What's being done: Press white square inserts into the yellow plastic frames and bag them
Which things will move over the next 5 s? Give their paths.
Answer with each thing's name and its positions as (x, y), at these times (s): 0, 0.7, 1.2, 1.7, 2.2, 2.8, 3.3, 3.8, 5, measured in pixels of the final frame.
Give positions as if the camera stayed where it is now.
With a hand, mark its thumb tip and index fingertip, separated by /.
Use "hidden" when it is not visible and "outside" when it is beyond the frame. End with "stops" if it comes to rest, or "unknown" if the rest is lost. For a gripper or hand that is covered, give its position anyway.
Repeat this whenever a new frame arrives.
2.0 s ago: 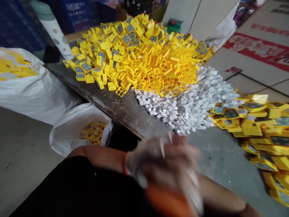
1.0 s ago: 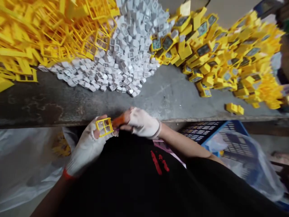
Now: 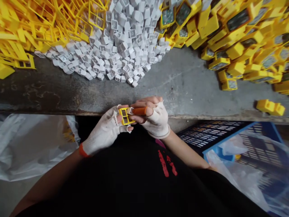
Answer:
yellow four-slot frame: (127, 116) (115, 109) (119, 116) (114, 112) (116, 116) (110, 112) (112, 112) (119, 120) (123, 115)
white square insert: hidden (130, 92) (130, 92) (130, 96) (121, 111) (113, 108) (114, 108) hidden hidden
white square insert: hidden hidden hidden hidden hidden (128, 78) (126, 101) hidden hidden
left hand: (123, 114)/(125, 108) (112, 105)/(113, 104) (118, 114)/(117, 107) (112, 108)/(113, 106) (114, 116)/(116, 108) (107, 110)/(110, 107) (111, 111)/(112, 106) (118, 113)/(120, 113) (123, 112)/(120, 107)
right hand: (126, 115)/(126, 111) (135, 85)/(136, 82) (122, 127)/(118, 122) (128, 98)/(125, 94) (125, 115)/(121, 107) (129, 80)/(127, 75) (126, 105)/(124, 97) (128, 129)/(120, 124) (118, 111)/(119, 106)

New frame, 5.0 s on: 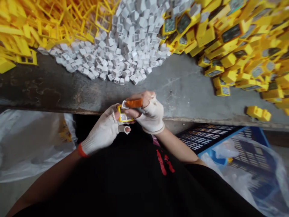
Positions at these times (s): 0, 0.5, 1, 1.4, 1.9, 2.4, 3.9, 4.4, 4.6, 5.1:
yellow four-slot frame: (124, 115) (123, 111) (122, 107) (123, 113) (121, 112) (117, 115) hidden hidden hidden hidden
yellow plastic housing: (223, 91) (223, 91) (212, 83) (168, 88) (134, 109) (125, 113) hidden hidden hidden hidden
white square insert: (124, 104) (122, 104) (119, 104) (120, 109) hidden hidden hidden hidden hidden hidden
right hand: (119, 111)/(119, 106) (143, 107)/(141, 102) (205, 87)/(212, 81) (166, 81)/(164, 78) (138, 122)/(129, 100) (130, 123)/(119, 101) unknown

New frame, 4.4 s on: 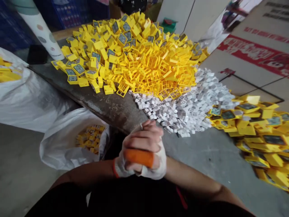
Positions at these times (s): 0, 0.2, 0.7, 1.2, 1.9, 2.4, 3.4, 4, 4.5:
yellow four-slot frame: hidden hidden (135, 96) (171, 147) (181, 149) (181, 153) (176, 149) stops
white square insert: hidden hidden hidden hidden (200, 158) (189, 151) (178, 145) (180, 148) hidden
right hand: (164, 147)/(161, 126) (115, 112)/(117, 108) (134, 99)/(134, 101) (172, 127)/(178, 115) (196, 144)/(191, 139) (189, 150)/(180, 142) (182, 136)/(181, 135) (188, 149)/(180, 140) (188, 153)/(180, 146)

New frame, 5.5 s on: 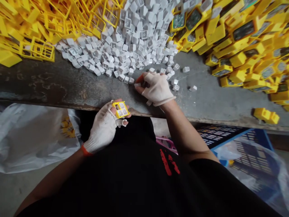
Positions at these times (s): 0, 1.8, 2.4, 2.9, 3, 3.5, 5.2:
yellow four-slot frame: (121, 109) hidden (131, 114) (130, 113) (129, 113) (126, 118) hidden
yellow plastic housing: hidden (184, 98) (169, 102) (141, 113) (138, 113) (135, 118) hidden
right hand: (133, 87)/(134, 85) (181, 98)/(188, 93) (167, 109)/(168, 93) (140, 128)/(134, 102) (138, 128)/(131, 103) (136, 127)/(126, 110) unknown

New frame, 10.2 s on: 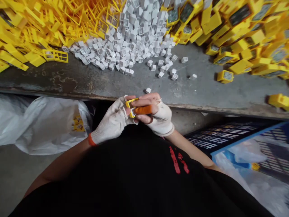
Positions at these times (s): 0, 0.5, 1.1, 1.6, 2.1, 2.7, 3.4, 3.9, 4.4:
yellow four-slot frame: (131, 107) (123, 109) (121, 107) (124, 99) (121, 90) (115, 86) (116, 89) (112, 91) (126, 91)
white square insert: (133, 112) (121, 112) (118, 110) (122, 102) (118, 93) (112, 88) (115, 91) (110, 94) (123, 93)
white square insert: (148, 90) (147, 91) (142, 89) (138, 94) (124, 88) (117, 83) (119, 86) (115, 89) (129, 89)
white square insert: hidden hidden hidden hidden hidden (131, 79) (122, 95) (115, 94) (129, 95)
white square insert: hidden hidden hidden hidden hidden hidden hidden (128, 73) (139, 80)
left hand: (134, 107)/(132, 99) (121, 105)/(123, 103) (116, 103)/(121, 100) (122, 94)/(124, 94) (118, 85)/(122, 87) (114, 81)/(114, 82) (114, 83)/(116, 86) (109, 86)/(110, 90) (122, 84)/(126, 87)
right hand: (132, 119)/(128, 115) (149, 90)/(144, 87) (140, 91)/(144, 85) (134, 98)/(137, 92) (133, 93)/(130, 88) (129, 80)/(130, 77) (124, 99)/(122, 94) (124, 77)/(126, 73) (134, 86)/(139, 84)

